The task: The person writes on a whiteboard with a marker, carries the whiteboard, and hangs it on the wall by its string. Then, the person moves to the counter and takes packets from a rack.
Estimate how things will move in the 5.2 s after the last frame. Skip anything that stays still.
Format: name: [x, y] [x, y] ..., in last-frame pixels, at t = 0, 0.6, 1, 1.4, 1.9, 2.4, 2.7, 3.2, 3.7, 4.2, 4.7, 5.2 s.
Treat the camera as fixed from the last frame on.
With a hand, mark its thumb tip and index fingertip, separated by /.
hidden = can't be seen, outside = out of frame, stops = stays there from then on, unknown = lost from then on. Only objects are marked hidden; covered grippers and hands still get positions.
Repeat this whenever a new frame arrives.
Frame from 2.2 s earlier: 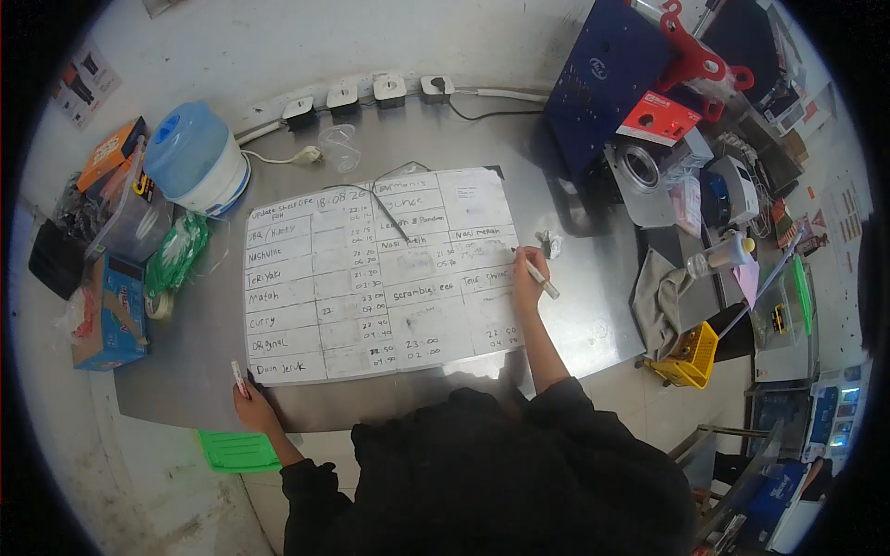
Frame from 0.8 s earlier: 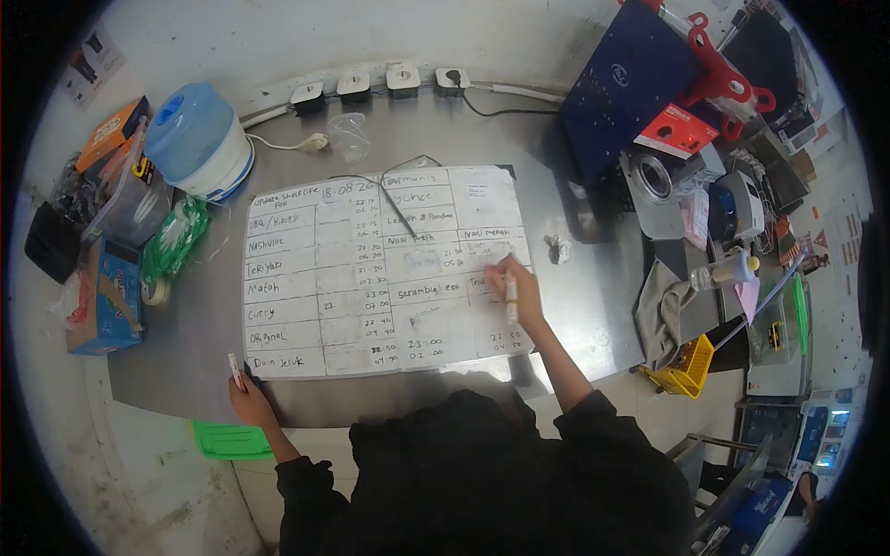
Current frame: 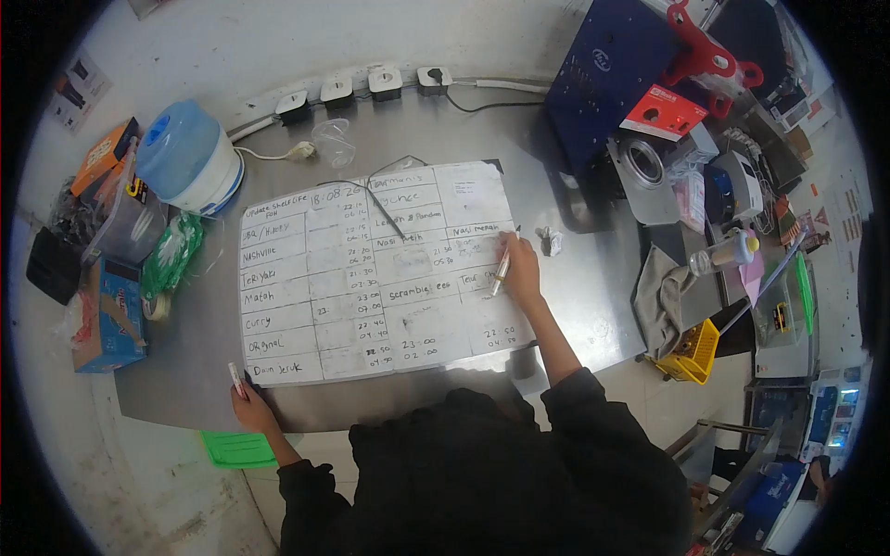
white marker with black cap: [501, 271] [513, 272] [501, 266] [555, 251] [541, 240] [539, 240] [539, 239] [538, 239] [537, 237] [538, 237] [542, 240] [548, 257]
right hand: [504, 254]/[503, 241] [515, 257]/[517, 247] [501, 249]/[508, 244] [540, 223]/[534, 230] [515, 229]/[520, 240] [513, 229]/[519, 240] [514, 229]/[519, 240] [513, 228]/[518, 240] [513, 231]/[519, 241] [515, 231]/[521, 242] [519, 228]/[522, 240] [549, 239]/[562, 232]

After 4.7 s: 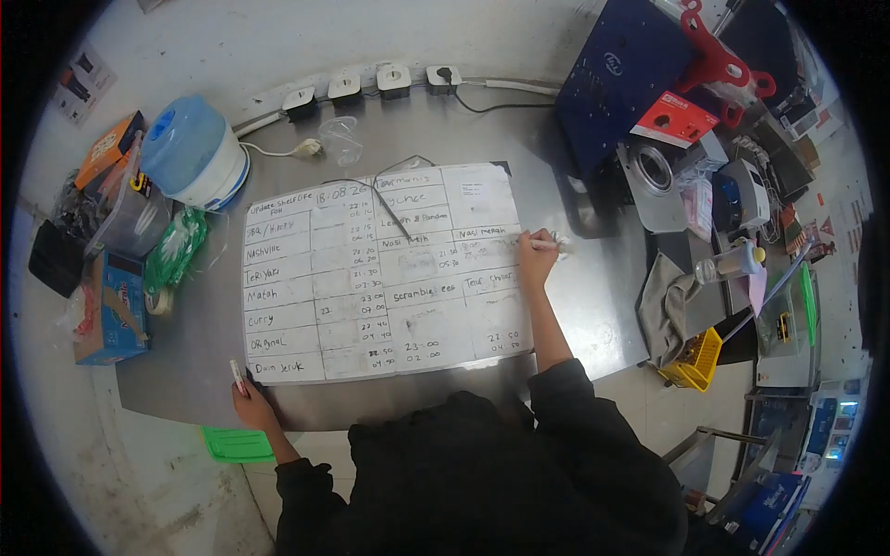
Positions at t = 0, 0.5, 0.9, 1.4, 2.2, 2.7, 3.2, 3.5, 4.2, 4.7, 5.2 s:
white marker with black cap: [549, 245] [554, 262] [556, 254] [622, 311] [576, 289] [523, 248] [511, 255] [510, 248] [595, 302] [547, 250] [543, 240]
grey cloth: [666, 302] [666, 302] [666, 302] [662, 310] [619, 327] [581, 297] [574, 290] [569, 291] [581, 306] [598, 301] [598, 301]
right hand: [526, 232]/[528, 244] [556, 244]/[569, 237] [572, 247]/[584, 237] [637, 310]/[645, 301] [582, 275]/[590, 267] [525, 245]/[529, 235] [522, 242]/[523, 230] [521, 242]/[521, 230] [580, 256]/[586, 248] [525, 227]/[527, 235] [516, 230]/[522, 244]

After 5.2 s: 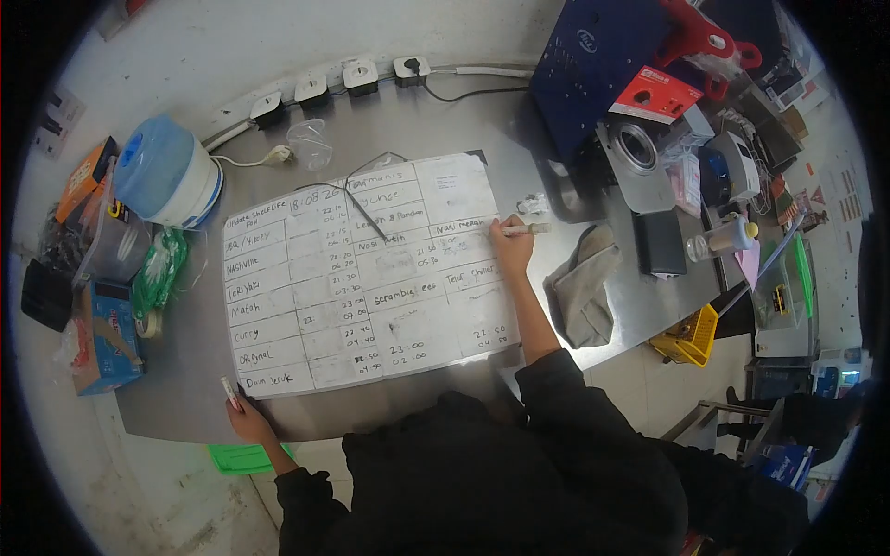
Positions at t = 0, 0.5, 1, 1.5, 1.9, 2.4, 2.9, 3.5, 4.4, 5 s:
white marker with black cap: [524, 229] [529, 230] [529, 230] [536, 230] [531, 230] [533, 227] [535, 256] [569, 252] [557, 253] [528, 239]
right hand: [495, 221]/[502, 235] [499, 222]/[505, 235] [503, 221]/[508, 235] [507, 221]/[511, 234] [506, 220]/[509, 233] [508, 220]/[512, 232] [511, 226]/[516, 236] [565, 230]/[554, 210] [540, 231]/[523, 239] [503, 231]/[509, 245]

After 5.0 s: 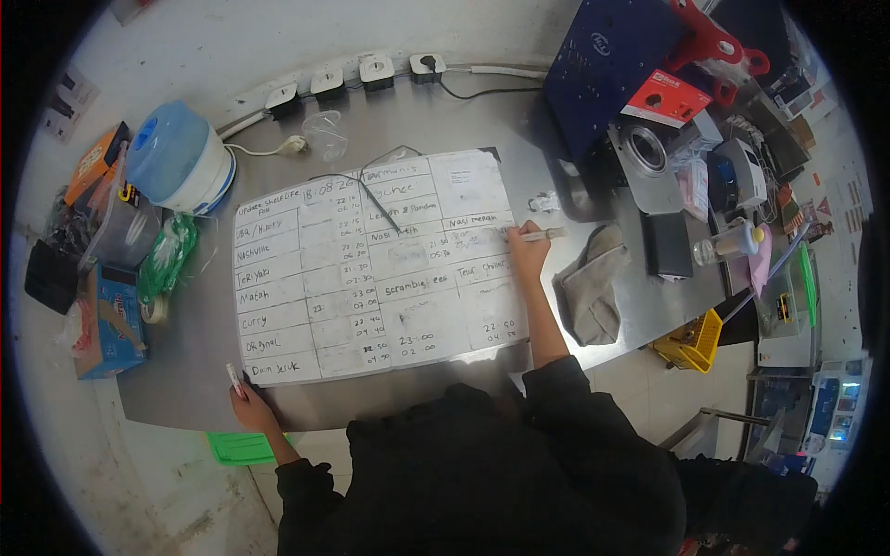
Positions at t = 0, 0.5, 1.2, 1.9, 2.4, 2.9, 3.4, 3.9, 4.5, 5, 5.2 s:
white marker with black cap: [540, 235] [545, 236] [549, 237] [549, 238] [553, 238] [534, 323] [486, 379] [507, 375] [582, 473] [609, 449] [577, 351]
white marker with black cap: [235, 381] [235, 381] [236, 380] [236, 382] [234, 381] [312, 362] [386, 352] [442, 386] [464, 418] [461, 428] [490, 337]
left hand: [242, 381]/[242, 387] [241, 380]/[242, 388] [241, 381]/[242, 387] [241, 381]/[243, 388] [240, 383]/[239, 386] [340, 362]/[331, 356] [422, 358]/[411, 346] [444, 389]/[447, 375] [496, 429]/[493, 424] [520, 397]/[503, 415] [511, 353]/[506, 364]
right hand: [515, 227]/[520, 240] [518, 226]/[522, 241] [524, 228]/[529, 242] [525, 225]/[528, 241] [529, 225]/[531, 240] [509, 293]/[494, 280] [458, 378]/[462, 365] [478, 368]/[480, 378] [566, 485]/[535, 457] [591, 436]/[565, 435] [562, 334]/[549, 329]

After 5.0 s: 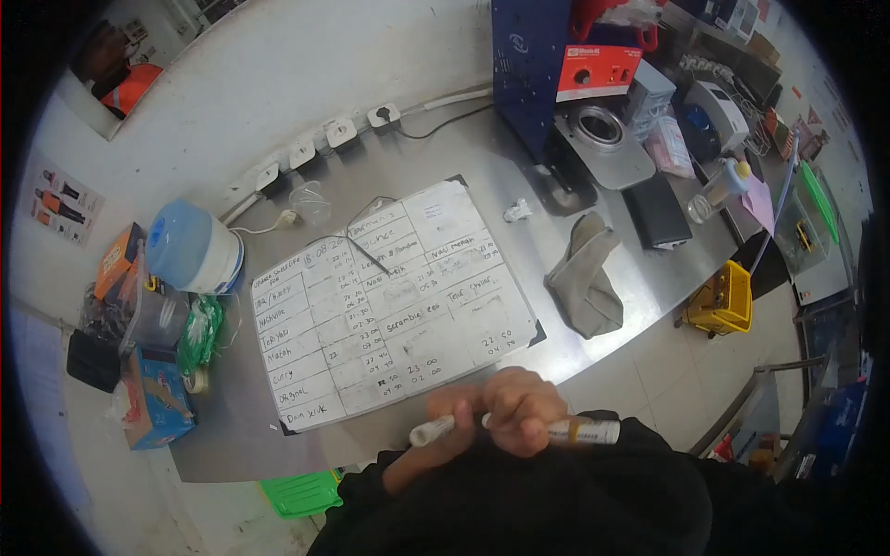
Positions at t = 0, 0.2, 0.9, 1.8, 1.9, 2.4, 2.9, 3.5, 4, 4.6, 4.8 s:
whiteboard with hanging string: [387, 306] [387, 306] [383, 309] [385, 366] [426, 408] [726, 394] [817, 307] [820, 299] [808, 288] [817, 264] [826, 274]
white marker with black cap: [563, 431] [533, 342] [299, 446] [203, 418] [199, 442] [703, 411] [835, 279] [772, 211] [750, 149] hidden hidden
white marker with black cap: [434, 430] [455, 346] [287, 459] [200, 427] [200, 450] [690, 435] [832, 294] [773, 216] [751, 153] hidden hidden
left hand: [479, 394]/[478, 415] [476, 356]/[481, 369] [298, 447]/[307, 447] [212, 418]/[212, 403] [218, 436]/[211, 418] [711, 396]/[721, 394] [833, 276]/[838, 264] [770, 221]/[772, 212] [753, 156]/[747, 144] [594, 65]/[589, 60] [589, 71]/[583, 69]
right hand: [528, 418]/[519, 423] [510, 328]/[501, 327] [342, 250]/[340, 243] [286, 191]/[313, 187] [336, 265]/[398, 249] unknown

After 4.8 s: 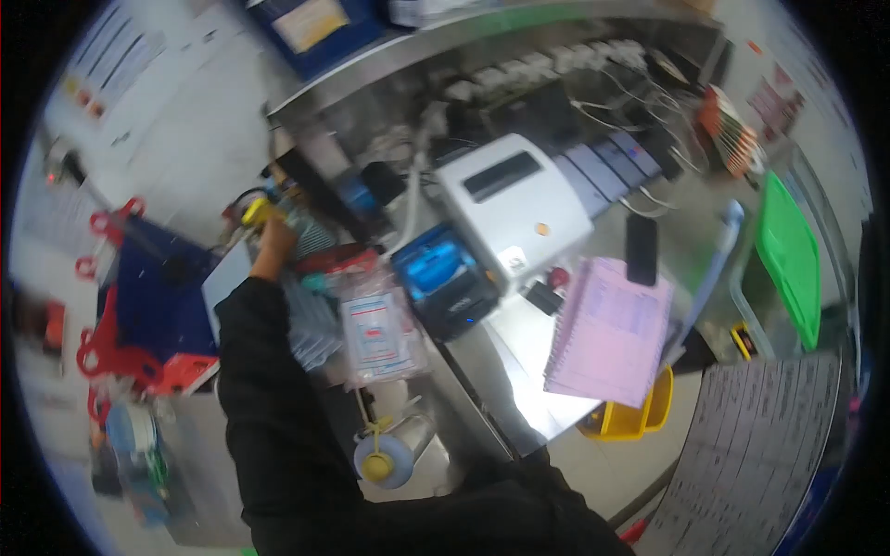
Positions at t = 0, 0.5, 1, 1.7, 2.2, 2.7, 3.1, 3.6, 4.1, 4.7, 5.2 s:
whiteboard with hanging string: [751, 466] [749, 521] [772, 542] hidden hidden hidden hidden hidden hidden hidden hidden
left hand: [283, 240]/[279, 238] [429, 309]/[477, 232] [708, 528]/[729, 505] [816, 374]/[814, 370] unknown

